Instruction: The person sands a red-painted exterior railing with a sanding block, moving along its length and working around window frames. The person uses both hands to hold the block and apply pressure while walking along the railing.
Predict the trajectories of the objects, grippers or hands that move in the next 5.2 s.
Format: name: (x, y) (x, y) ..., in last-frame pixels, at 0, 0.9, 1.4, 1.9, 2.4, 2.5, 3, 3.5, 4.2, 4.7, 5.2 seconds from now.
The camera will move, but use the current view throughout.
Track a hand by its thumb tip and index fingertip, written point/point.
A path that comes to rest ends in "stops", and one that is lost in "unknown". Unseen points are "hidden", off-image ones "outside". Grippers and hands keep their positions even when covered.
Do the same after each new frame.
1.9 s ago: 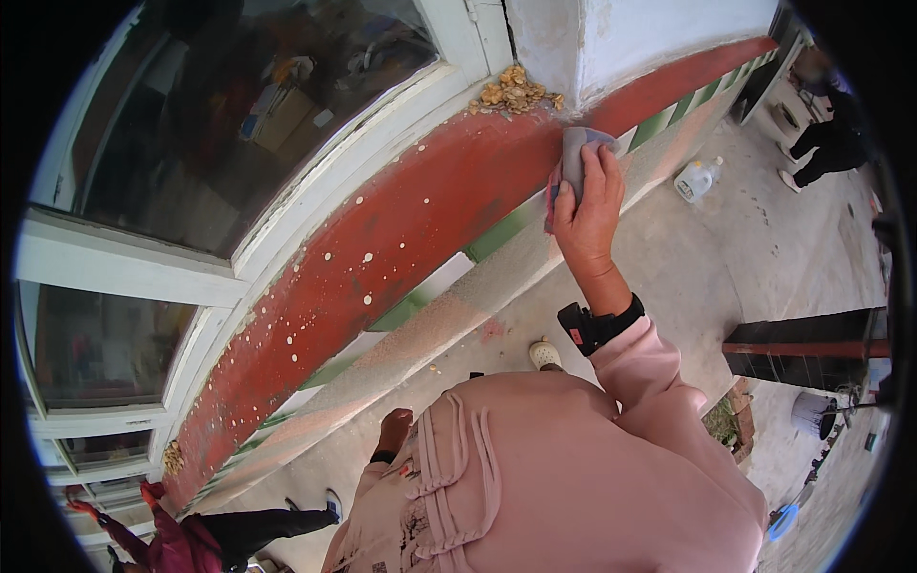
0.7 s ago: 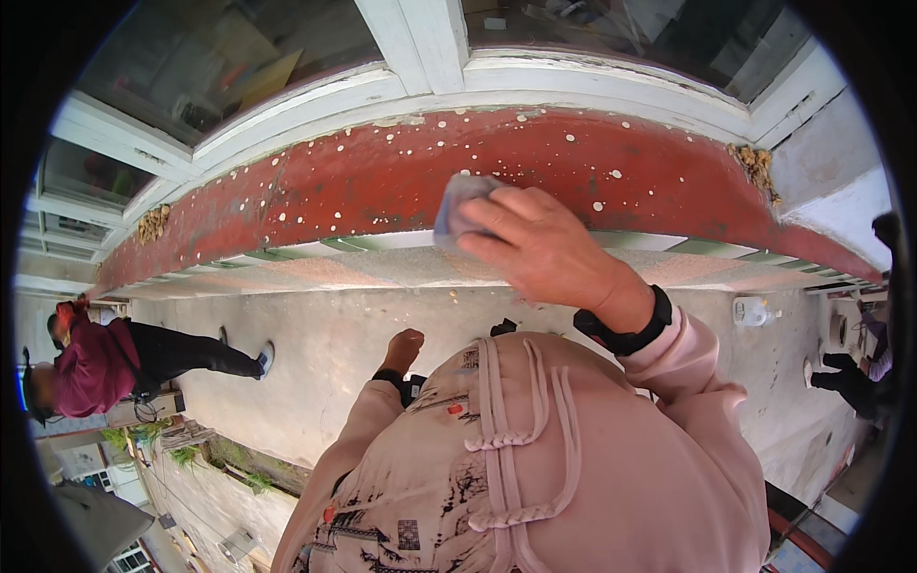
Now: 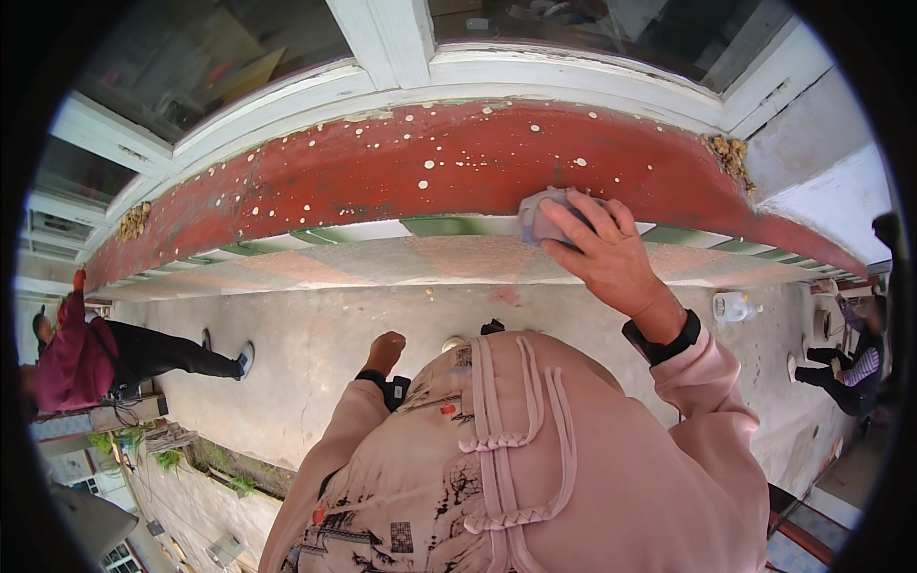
grey checked cloth with pink edging: (546, 215) (671, 263) (515, 264) (257, 218) (326, 222) (359, 223) (355, 200) (348, 195) (379, 185) (323, 191) (218, 232)
left hand: (401, 341)/(403, 343) (411, 338)/(411, 339) (394, 348)/(396, 349) (377, 367)/(381, 366) (379, 338)/(381, 337) (376, 327)/(378, 325) (315, 289)/(318, 281) (285, 224)/(277, 211) (374, 193)/(358, 157) (345, 212)/(318, 178) (220, 230)/(200, 227)
right hand: (573, 253)/(559, 245) (690, 248)/(681, 245) (529, 229)/(509, 238) (296, 240)/(279, 234) (363, 245)/(365, 239) (393, 250)/(392, 243) (388, 229)/(359, 194) (379, 211)/(350, 180) (425, 161)/(417, 128) (500, 178)/(492, 151) (501, 182)/(490, 158)

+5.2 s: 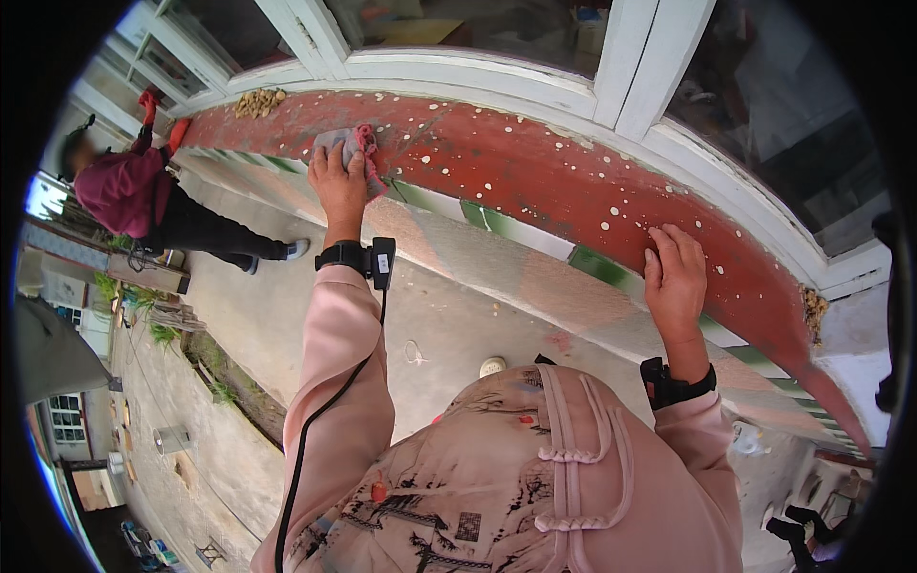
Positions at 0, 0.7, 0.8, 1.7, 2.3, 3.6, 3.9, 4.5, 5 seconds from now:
grey checked cloth with pink edging: (352, 156) (352, 170) (365, 173) (559, 202) (486, 147) (676, 236) (673, 246) (674, 229) (675, 240)
left hand: (358, 155)/(337, 142) (349, 156)/(320, 165) (366, 158)/(332, 168) (579, 229)/(571, 196) (502, 157)/(506, 138) (686, 247)/(697, 221) (581, 176)/(577, 153) (553, 183)/(540, 157) (549, 181)/(538, 154)
right hand: (653, 253)/(656, 230) (648, 252)/(651, 232) (644, 252)/(648, 232) (735, 269)/(741, 257) (735, 274)/(743, 265) (725, 271)/(732, 265) (726, 270)/(734, 267) (625, 232)/(652, 206) (652, 266)/(664, 231)

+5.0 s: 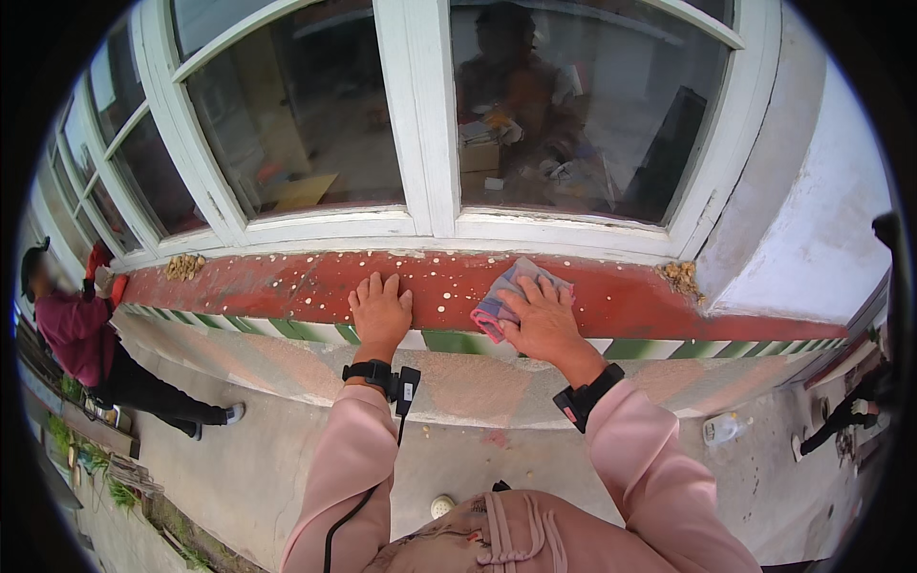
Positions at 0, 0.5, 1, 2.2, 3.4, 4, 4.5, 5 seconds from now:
grey checked cloth with pink edging: (516, 297) (600, 301) (468, 298) (520, 294) (604, 296) (616, 302) (602, 298) (596, 301)
right hand: (503, 325)/(504, 294) (581, 322)/(589, 288) (445, 343)/(448, 292) (497, 309)/(499, 282) (593, 307)/(588, 289) (624, 295)/(616, 282) (635, 292)/(635, 280) (587, 292)/(594, 265)

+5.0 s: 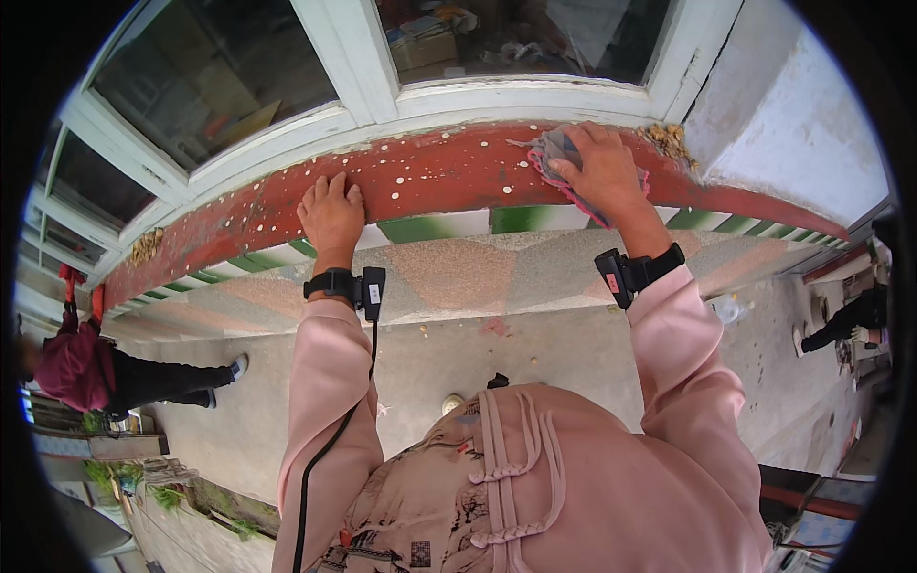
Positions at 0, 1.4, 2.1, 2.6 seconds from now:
grey checked cloth with pink edging: (573, 166) (577, 172) (504, 172) (443, 187)
right hand: (561, 157)/(565, 127) (587, 189)/(589, 162) (461, 194)/(472, 161) (432, 223)/(421, 180)

